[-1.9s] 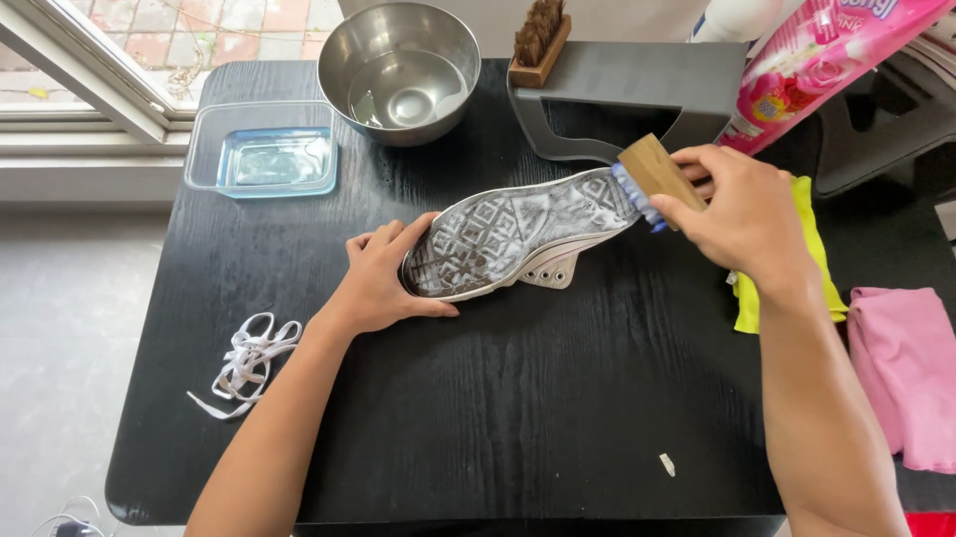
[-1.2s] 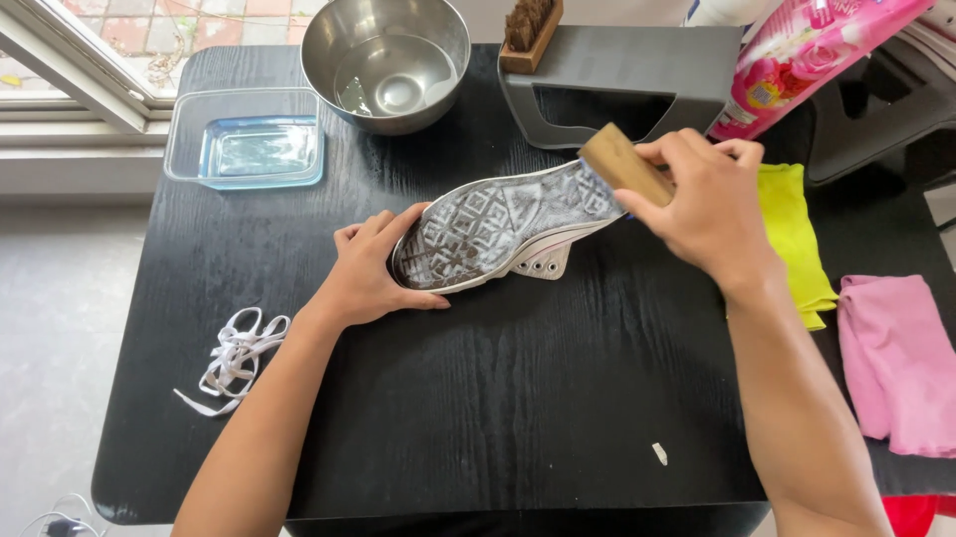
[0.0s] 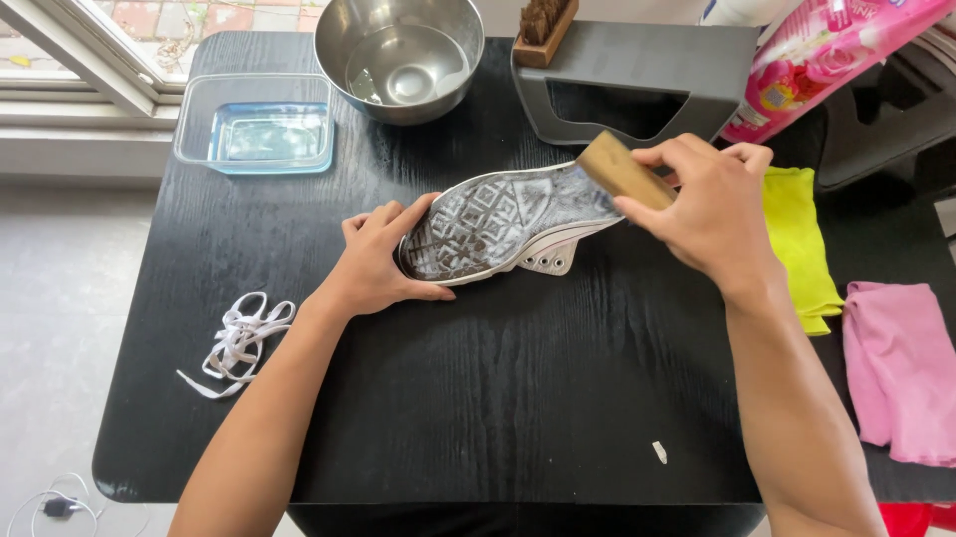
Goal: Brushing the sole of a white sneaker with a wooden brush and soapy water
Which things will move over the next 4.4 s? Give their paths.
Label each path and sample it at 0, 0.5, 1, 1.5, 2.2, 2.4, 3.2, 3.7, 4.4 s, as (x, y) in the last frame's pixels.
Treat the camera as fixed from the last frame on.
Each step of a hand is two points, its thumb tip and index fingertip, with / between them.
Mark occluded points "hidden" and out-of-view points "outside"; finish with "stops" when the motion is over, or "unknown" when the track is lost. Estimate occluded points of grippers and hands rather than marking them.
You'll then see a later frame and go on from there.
wooden scrub brush with blue and white bristles: (623, 173) (644, 162) (600, 189) (638, 176) (659, 151) (647, 168) (627, 187) (609, 181) (612, 174)
right hand: (613, 205)/(634, 160) (637, 187)/(658, 154) (596, 214)/(600, 174) (630, 205)/(651, 170) (658, 173)/(679, 147) (643, 197)/(665, 165) (625, 224)/(652, 181) (606, 215)/(626, 171) (602, 207)/(631, 166)

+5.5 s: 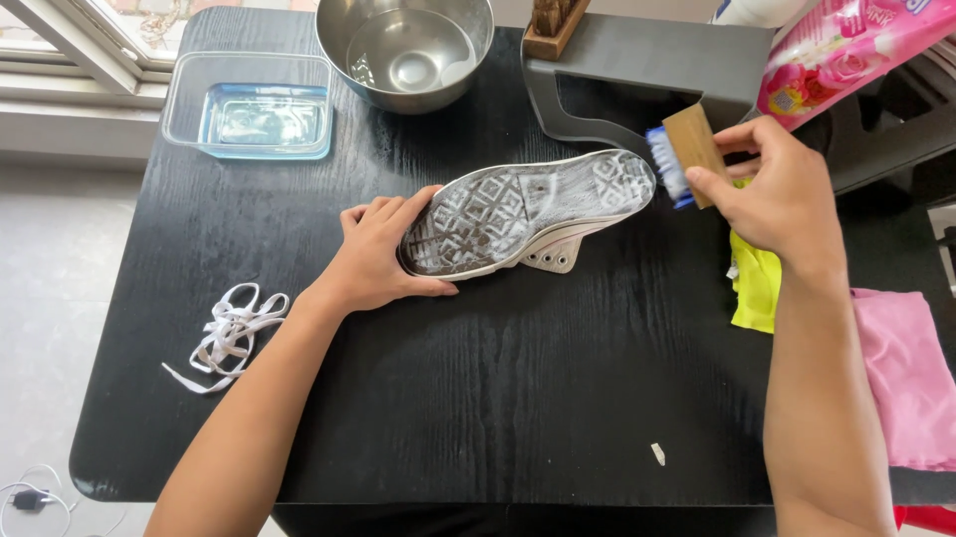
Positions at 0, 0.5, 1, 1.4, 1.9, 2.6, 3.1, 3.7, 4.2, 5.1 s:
wooden scrub brush with blue and white bristles: (689, 157) (639, 180) (648, 169) (652, 160) (583, 169) (589, 156) (581, 177) (585, 188) (611, 202) (631, 192)
right hand: (692, 176)/(719, 146) (636, 211)/(666, 183) (639, 203)/(672, 161) (645, 190)/(669, 147) (589, 198)/(594, 159) (606, 181)/(600, 139) (597, 200)/(587, 162) (604, 205)/(585, 162) (640, 216)/(628, 191) (653, 217)/(627, 168)

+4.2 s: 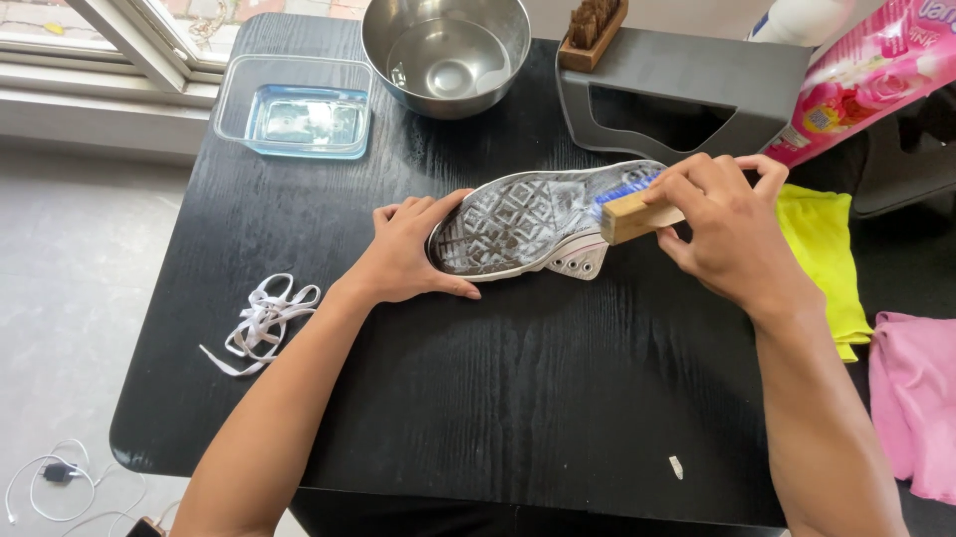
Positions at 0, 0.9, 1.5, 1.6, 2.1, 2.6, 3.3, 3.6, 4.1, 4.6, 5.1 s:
wooden scrub brush with blue and white bristles: (638, 212) (659, 202) (587, 217) (592, 212) (582, 227) (656, 205) (694, 187) (639, 183) (692, 168) (683, 176) (653, 202)
right hand: (667, 227)/(656, 202) (680, 227)/(657, 179) (612, 225)/(583, 197) (621, 224)/(588, 189) (603, 242)/(579, 207) (667, 228)/(656, 182) (700, 219)/(703, 180) (635, 209)/(652, 165) (692, 192)/(709, 160) (671, 201)/(696, 171) (649, 228)/(664, 197)

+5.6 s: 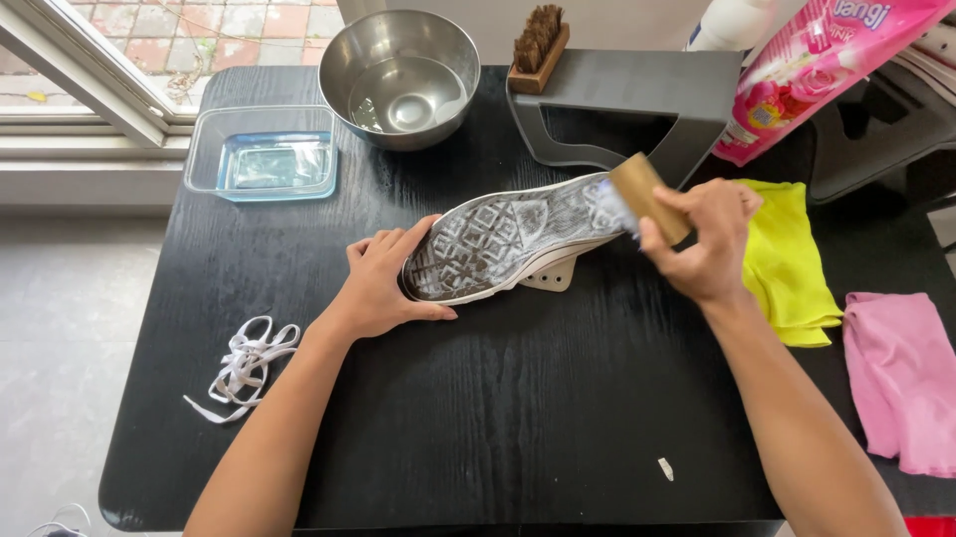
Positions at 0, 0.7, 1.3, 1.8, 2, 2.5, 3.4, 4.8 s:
right hand: (641, 221)/(657, 196) (638, 225)/(655, 198) (635, 216)/(651, 179) (626, 234)/(642, 197) (632, 224)/(652, 189) (642, 221)/(664, 191) (630, 206)/(646, 173) (662, 205)/(675, 172)

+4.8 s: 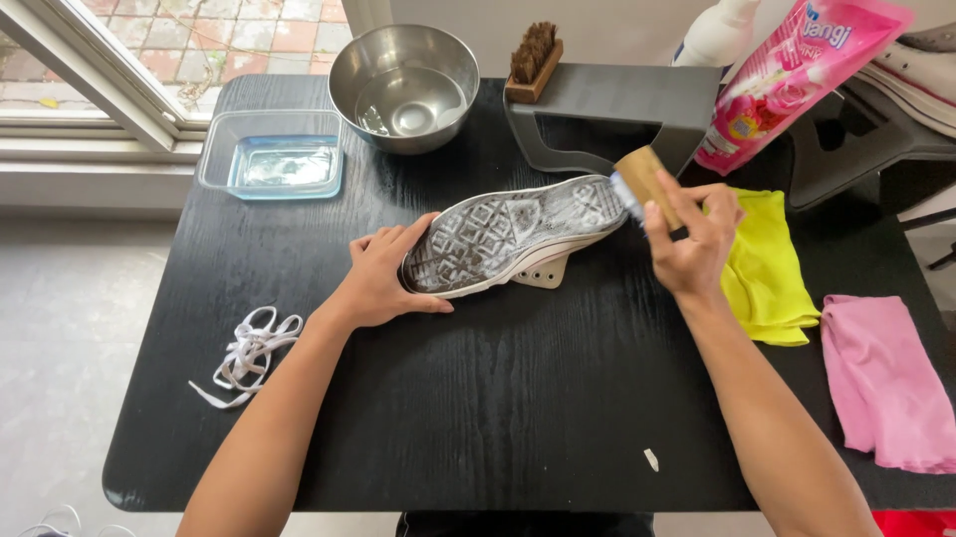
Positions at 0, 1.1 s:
right hand: (649, 205)/(661, 173) (638, 217)/(645, 187)

